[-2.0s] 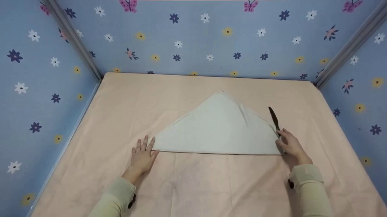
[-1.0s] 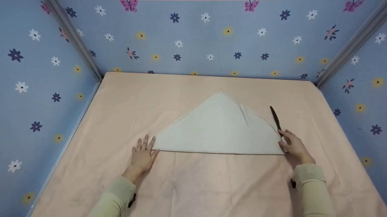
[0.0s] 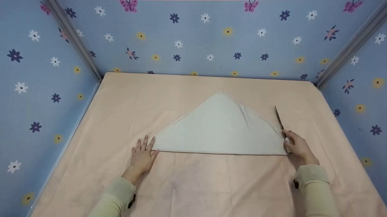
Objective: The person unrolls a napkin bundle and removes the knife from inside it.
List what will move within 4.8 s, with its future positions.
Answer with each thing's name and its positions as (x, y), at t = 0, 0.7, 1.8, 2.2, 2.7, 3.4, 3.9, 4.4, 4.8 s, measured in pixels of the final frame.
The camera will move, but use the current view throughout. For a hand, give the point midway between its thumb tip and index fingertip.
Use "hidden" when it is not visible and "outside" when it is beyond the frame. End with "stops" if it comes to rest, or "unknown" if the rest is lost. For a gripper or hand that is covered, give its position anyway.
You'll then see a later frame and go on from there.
dark table knife: (281, 124) (285, 127) (285, 128) (285, 128) (286, 128) (289, 129) stops
right hand: (279, 133) (285, 133) (282, 137) (284, 137) (286, 137) (291, 136) (296, 138) (294, 140) (293, 142)

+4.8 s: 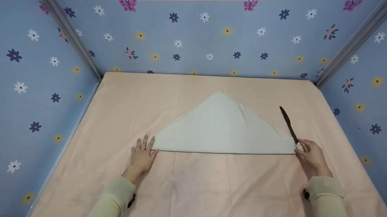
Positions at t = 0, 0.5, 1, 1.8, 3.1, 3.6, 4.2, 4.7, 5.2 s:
right hand: (292, 141) (293, 141) (295, 140) (298, 141) (300, 140) (294, 140) (295, 141) (294, 142) (294, 144)

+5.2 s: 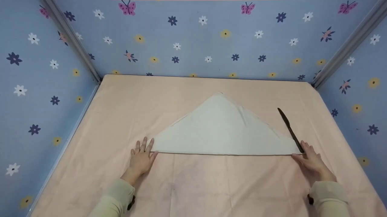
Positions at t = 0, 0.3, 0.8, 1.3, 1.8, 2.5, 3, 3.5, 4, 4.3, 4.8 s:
right hand: (292, 145) (292, 145) (294, 140) (295, 134) (295, 131) (290, 128) (289, 131) (287, 133) stops

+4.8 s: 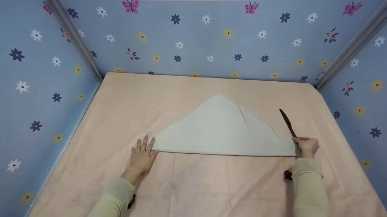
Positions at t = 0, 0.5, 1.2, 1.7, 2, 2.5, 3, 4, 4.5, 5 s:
dark table knife: (292, 131) (292, 131) (292, 131) (291, 130) (291, 129) (287, 124) (282, 117) (279, 115) stops
right hand: (289, 136) (289, 135) (289, 134) (287, 133) (287, 131) (285, 127) (280, 119) (276, 118) (275, 120) (275, 121)

